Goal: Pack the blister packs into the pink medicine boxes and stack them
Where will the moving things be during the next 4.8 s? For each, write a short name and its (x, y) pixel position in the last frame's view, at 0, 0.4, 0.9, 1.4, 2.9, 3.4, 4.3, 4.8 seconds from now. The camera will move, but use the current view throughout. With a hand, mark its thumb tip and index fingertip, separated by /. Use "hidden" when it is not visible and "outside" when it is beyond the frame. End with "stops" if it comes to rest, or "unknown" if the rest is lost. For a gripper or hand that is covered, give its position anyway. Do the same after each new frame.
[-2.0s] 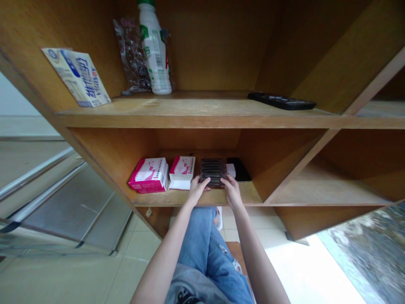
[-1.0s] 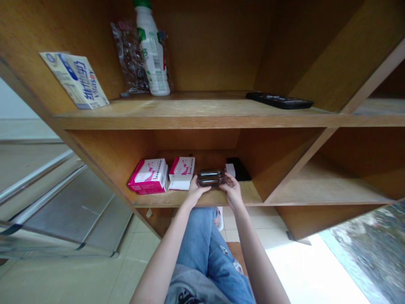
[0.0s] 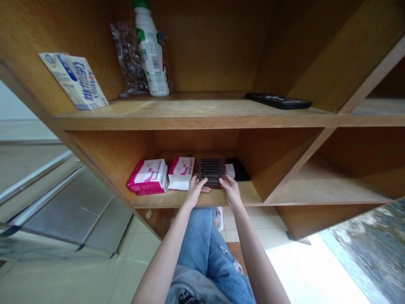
folded white leaflet: (230, 170) (230, 170) hidden hidden (214, 181) (213, 180) (222, 179) (223, 178)
pink and white medicine box: (182, 169) (182, 169) (182, 169) (182, 169) (182, 169) (182, 169) (182, 169) (190, 170)
left hand: (207, 178)/(203, 176) (207, 178)/(202, 176) (204, 179)/(206, 179) (206, 178)/(205, 176) (202, 174)/(199, 172) (201, 175)/(197, 172) (194, 177)/(192, 170) (193, 176)/(186, 168)
right hand: (219, 179)/(220, 172) (216, 180)/(217, 169) (222, 169)/(228, 157) (216, 164)/(213, 158) (216, 184)/(225, 175) (214, 180)/(223, 172) (220, 174)/(217, 171) (222, 173)/(220, 169)

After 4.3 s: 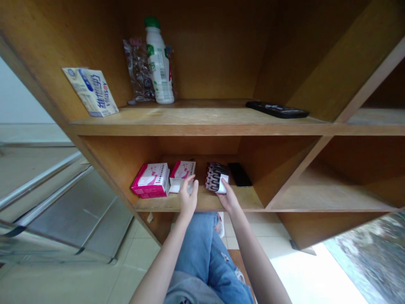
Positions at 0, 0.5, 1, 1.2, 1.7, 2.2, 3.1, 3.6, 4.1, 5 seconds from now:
blister pack of brown vials: (216, 177) (217, 176) (219, 175) (223, 173) (216, 183) (208, 193) (209, 188) (208, 187) (207, 186) (206, 180)
folded white leaflet: (223, 183) (224, 182) (226, 183) (229, 183) (225, 188) (220, 194) (218, 188) (217, 187) (215, 186) (215, 182)
pink and white medicine box: (183, 172) (192, 175) (201, 171) (203, 171) (201, 172) (204, 170) (201, 169) (200, 168) (199, 168) (202, 166)
left hand: (196, 181)/(194, 174) (194, 180)/(188, 172) (196, 184)/(197, 173) (195, 180)/(195, 172) (194, 185)/(196, 179) (193, 185)/(197, 179) (195, 183)/(198, 180) (195, 184)/(198, 180) (194, 181)/(193, 171) (210, 186)/(201, 170)
right hand: (221, 178)/(218, 175) (223, 178)/(221, 174) (226, 177)/(224, 175) (230, 178)/(228, 176) (222, 183)/(220, 181) (214, 187)/(211, 189) (214, 182)/(214, 182) unknown

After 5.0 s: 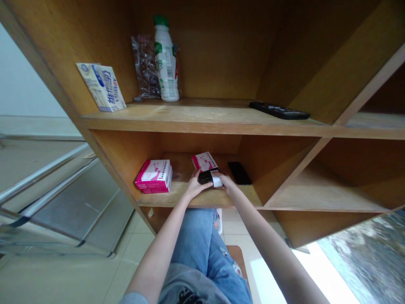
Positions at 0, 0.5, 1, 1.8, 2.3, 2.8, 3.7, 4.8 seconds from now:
left hand: (212, 183)/(203, 167) (213, 188)/(204, 168) (211, 186)/(203, 168) (205, 183)/(202, 166) (204, 185)/(202, 166) (204, 185)/(202, 166) (205, 173)/(202, 170) (203, 170)/(197, 165)
right hand: (212, 172)/(213, 172) (214, 171)/(215, 171) (213, 168)/(212, 169) (213, 168)/(211, 168) (211, 173)/(212, 172) (213, 172)/(216, 167) (215, 174)/(217, 173) (213, 183)/(216, 174)

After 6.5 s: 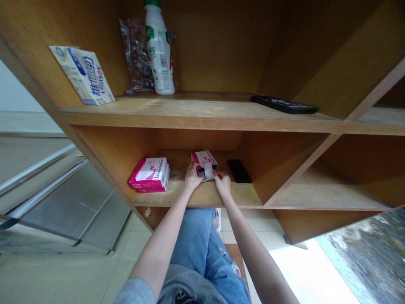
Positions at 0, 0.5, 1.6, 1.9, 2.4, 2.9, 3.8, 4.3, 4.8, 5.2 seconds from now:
right hand: (213, 171)/(212, 175) (218, 171)/(217, 173) (213, 175)/(212, 173) (212, 175)/(212, 173) (210, 173)/(210, 172) (211, 173)/(210, 173) (209, 168)/(214, 166) (209, 170)/(212, 170) (209, 168)/(210, 168) (207, 169)/(210, 166)

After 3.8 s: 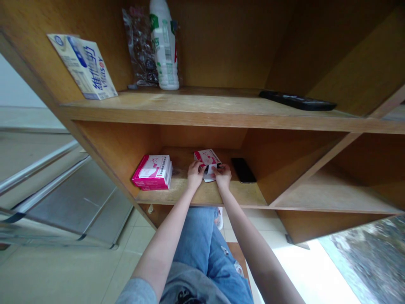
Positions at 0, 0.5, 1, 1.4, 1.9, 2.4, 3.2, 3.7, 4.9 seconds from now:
left hand: (204, 166)/(204, 165) (203, 166)/(204, 166) (203, 166)/(204, 165) (204, 167)/(204, 165) (202, 169)/(205, 165) (204, 169)/(202, 165) (203, 166)/(201, 165) (205, 179)/(200, 164) (202, 173)/(199, 172)
right hand: (213, 166)/(218, 165) (213, 168)/(215, 169) (213, 167)/(214, 166) (211, 168)/(214, 164) (213, 165)/(222, 162) (217, 172)/(215, 167) (212, 177)/(217, 167) (215, 177)/(215, 167) (215, 172)/(219, 169)

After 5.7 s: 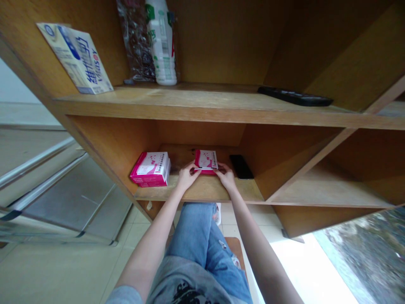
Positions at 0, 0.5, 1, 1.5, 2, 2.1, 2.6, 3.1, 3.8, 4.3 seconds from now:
pink and white medicine box: (206, 161) (206, 161) (206, 162) (206, 163) (162, 159) (146, 162) (144, 161) (146, 157) (147, 156) (156, 153)
left hand: (200, 171)/(199, 170) (199, 169)/(198, 164) (200, 170)/(202, 166) (202, 171)/(202, 166) (156, 172)/(152, 162) (140, 174)/(135, 164) (156, 183)/(142, 171) (156, 179)/(143, 166) (158, 186)/(137, 175) (156, 183)/(142, 175)
right hand: (214, 169)/(215, 163) (214, 168)/(215, 163) (213, 169)/(215, 164) (214, 170)/(216, 165) (177, 173)/(180, 158) (160, 179)/(164, 159) (152, 191)/(161, 166) (149, 190)/(162, 164) (155, 189)/(166, 166) (166, 181)/(165, 170)

